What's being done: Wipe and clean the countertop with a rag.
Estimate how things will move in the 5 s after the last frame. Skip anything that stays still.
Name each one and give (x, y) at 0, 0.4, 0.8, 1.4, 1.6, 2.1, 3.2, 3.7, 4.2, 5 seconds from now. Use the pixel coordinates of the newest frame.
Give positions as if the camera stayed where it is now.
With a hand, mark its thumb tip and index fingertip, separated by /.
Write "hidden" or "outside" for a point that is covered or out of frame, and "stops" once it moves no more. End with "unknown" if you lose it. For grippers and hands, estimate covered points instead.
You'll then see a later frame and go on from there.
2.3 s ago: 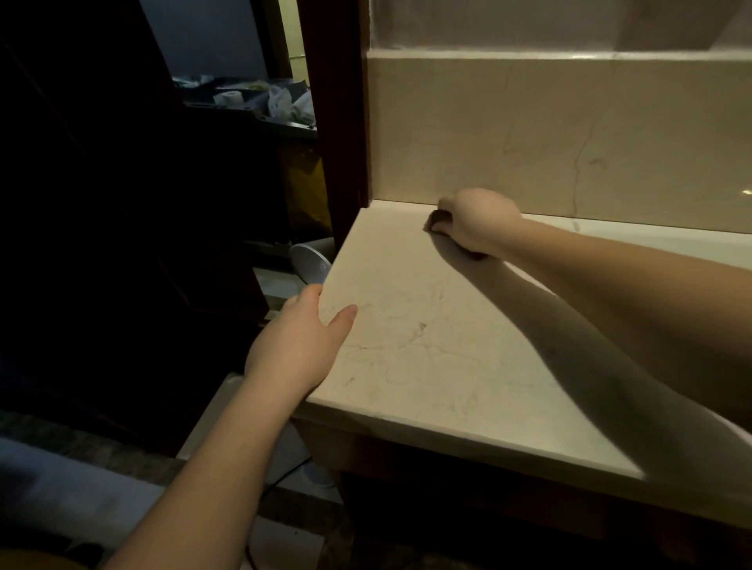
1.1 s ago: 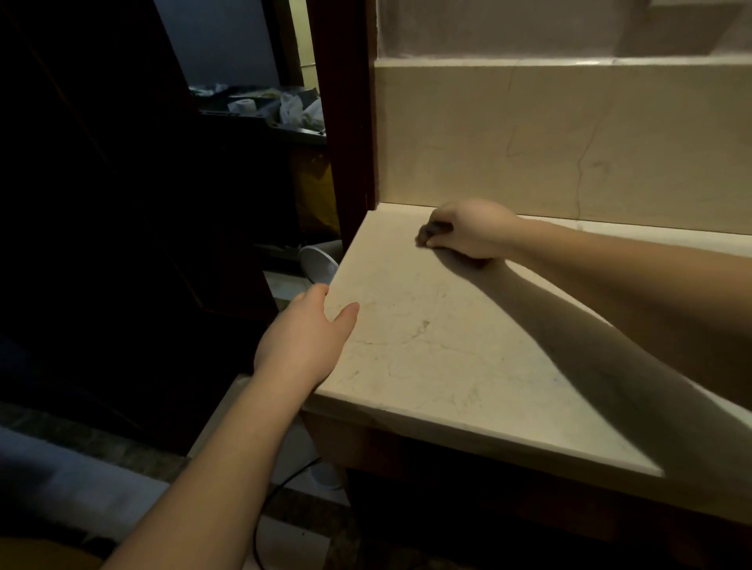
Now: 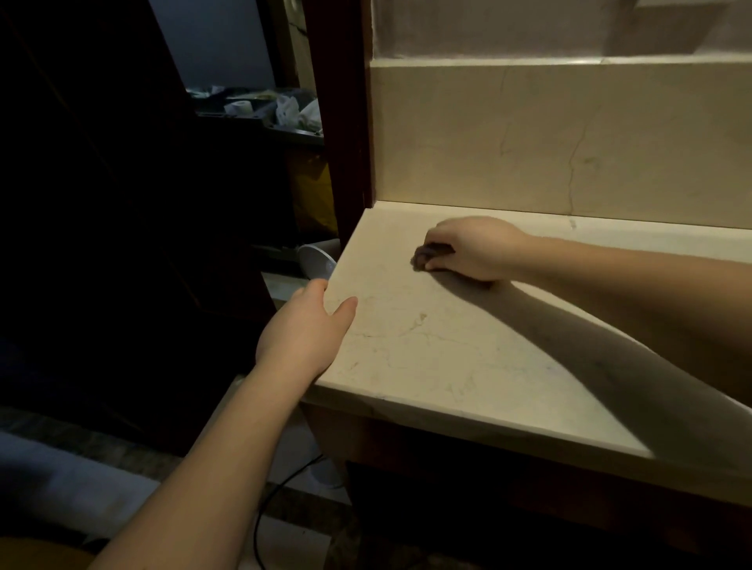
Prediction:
dark brown rag: (432, 251) (432, 269) (425, 285) (419, 284) (412, 353) (412, 358) (441, 318) (450, 312) (448, 292) (486, 225)
right hand: (424, 259)/(430, 252) (425, 276)/(427, 265) (417, 292)/(418, 281) (408, 289)/(414, 276) (403, 367)/(397, 347) (405, 366)/(397, 345) (434, 327)/(430, 309) (445, 320)/(442, 305) (440, 295)/(441, 282) (477, 230)/(486, 224)

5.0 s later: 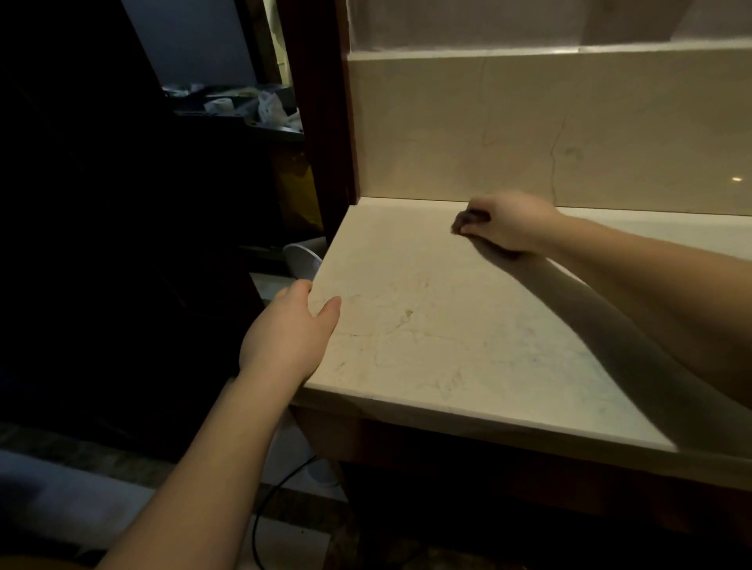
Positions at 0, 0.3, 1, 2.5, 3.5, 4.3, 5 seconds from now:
dark brown rag: (470, 219) (449, 241) (431, 203) (486, 219) (491, 232) (484, 285) (506, 254)
right hand: (461, 224)/(470, 218) (441, 248)/(447, 242) (430, 204)/(438, 206) (477, 225)/(485, 220) (482, 238)/(488, 232) (474, 295)/(478, 281) (495, 260)/(505, 252)

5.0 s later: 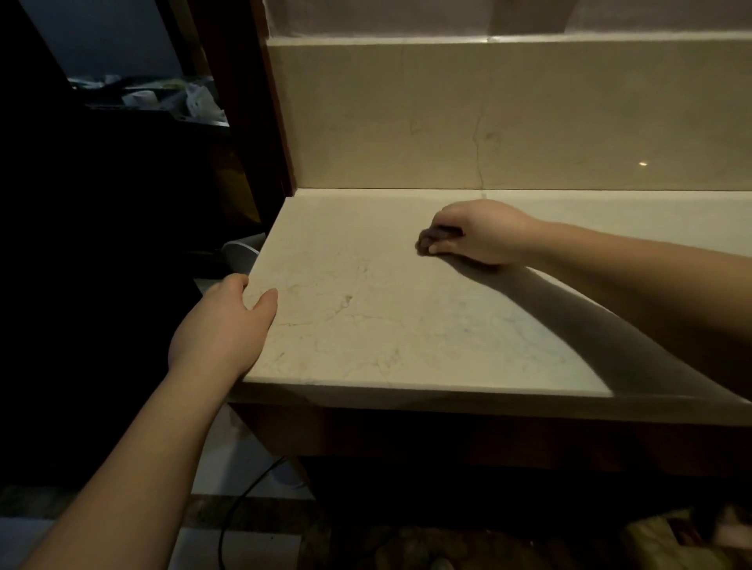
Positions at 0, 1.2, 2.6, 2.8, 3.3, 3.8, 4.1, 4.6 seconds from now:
dark brown rag: (438, 235) (437, 326) (466, 341) (479, 292) (441, 304) (404, 343) (502, 376) (502, 371)
left hand: (267, 286)/(237, 272) (267, 286)/(236, 270) (356, 303)/(341, 298) (357, 302)/(340, 297) (358, 298)/(341, 297) (359, 295)/(340, 304) stops
right hand: (428, 241)/(438, 233) (430, 335)/(423, 319) (452, 357)/(452, 347) (467, 303)/(470, 288) (429, 312)/(429, 293) (397, 356)/(394, 334) (497, 383)/(486, 371) (501, 376)/(488, 361)

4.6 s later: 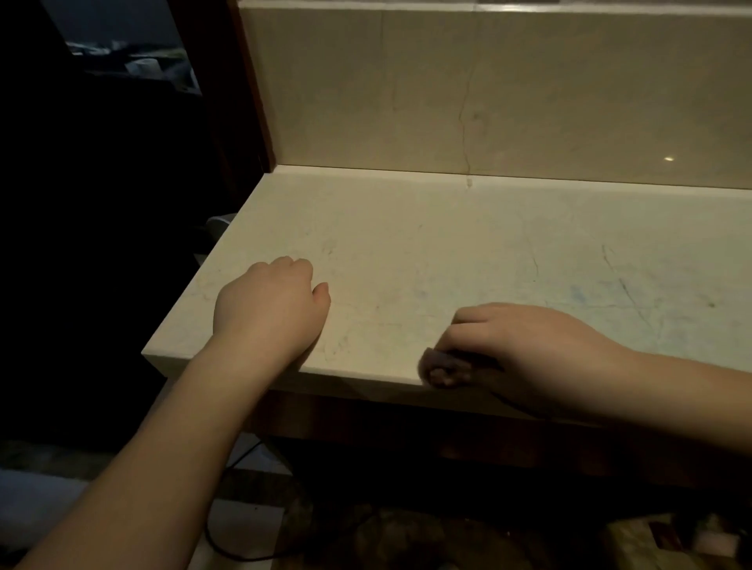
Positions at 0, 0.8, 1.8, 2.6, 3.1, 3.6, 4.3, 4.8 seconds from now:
dark brown rag: (448, 365) (424, 235) (443, 187) (486, 191) (459, 174) (444, 179) (464, 240) (464, 270)
left hand: (318, 274)/(300, 287) (324, 271)/(301, 285) (367, 256)/(340, 255) (402, 264)/(361, 260) (405, 263)/(364, 261) (407, 265)/(363, 266) (405, 268)/(358, 252) (396, 265)/(356, 240)
right hand: (443, 371)/(436, 354) (416, 243)/(423, 233) (432, 195)/(450, 194) (475, 195)/(494, 196) (452, 180)/(466, 181) (440, 181)/(445, 180) (464, 245)/(454, 239) (465, 275)/(455, 266)

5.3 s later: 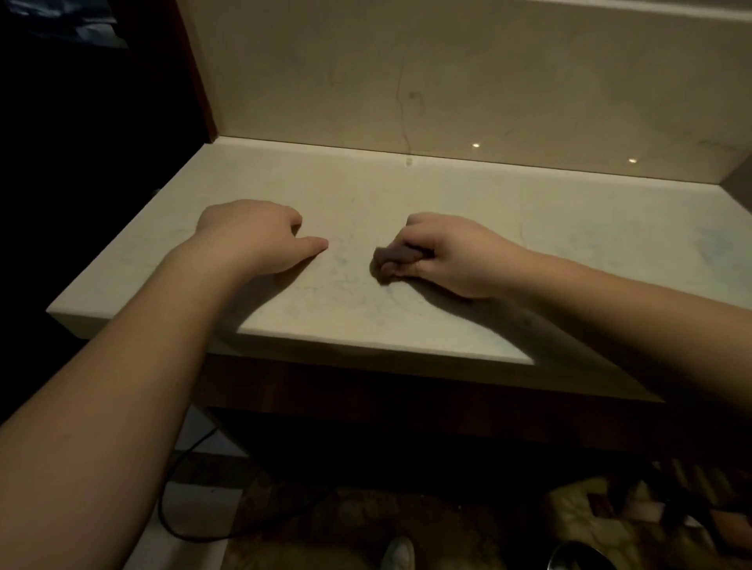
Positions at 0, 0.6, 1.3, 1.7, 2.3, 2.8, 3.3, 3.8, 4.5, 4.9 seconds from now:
dark brown rag: (398, 255) (406, 315) (397, 296) (410, 320) (441, 328) (454, 328) (404, 288) (431, 275) (467, 319) (449, 232)
left hand: (327, 234)/(291, 227) (327, 234)/(288, 236) (327, 233)/(289, 245) (324, 231)/(289, 236) (356, 272)/(327, 254) stops
right hand: (393, 262)/(384, 252) (398, 329)/(384, 317) (389, 308)/(382, 292) (401, 328)/(393, 315) (430, 338)/(431, 326) (446, 338)/(447, 330) (392, 297)/(402, 291) (417, 282)/(423, 272) (456, 327)/(466, 319) (441, 237)/(450, 230)

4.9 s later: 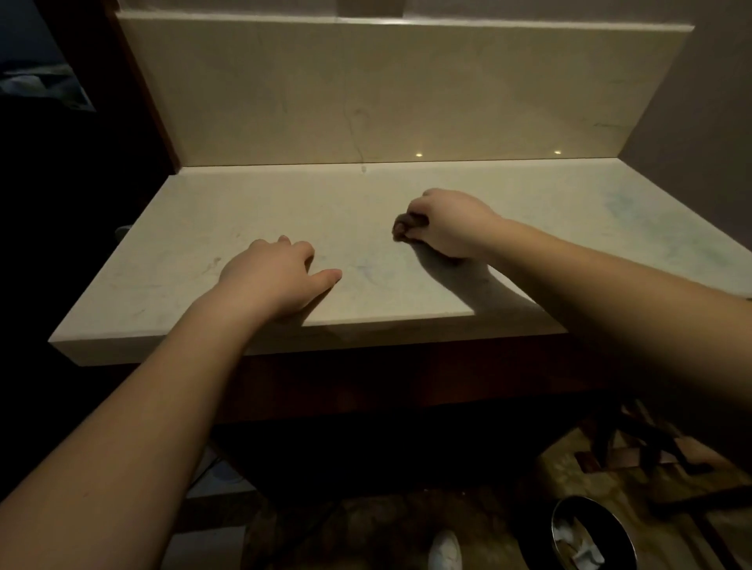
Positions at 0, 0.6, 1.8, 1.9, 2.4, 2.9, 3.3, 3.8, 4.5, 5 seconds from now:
dark brown rag: (409, 221) (408, 220) (377, 161) (383, 161) (376, 160) (422, 159) (428, 174) (430, 204) (434, 191) (470, 231)
left hand: (338, 265)/(306, 260) (342, 259)/(313, 250) (393, 244)/(365, 216) (393, 244)/(364, 217) (392, 246)/(363, 217) (393, 243)/(364, 218) (394, 244)/(365, 220) (393, 244)/(365, 216) (393, 243)/(363, 216) (391, 241)/(361, 223)
right hand: (403, 226)/(410, 220) (405, 226)/(411, 221) (378, 163)/(381, 164) (388, 160)/(388, 161) (386, 160)/(383, 163) (421, 158)/(425, 159) (425, 176)/(427, 174) (430, 207)/(424, 204) (432, 194)/(431, 189) (466, 239)/(456, 230)

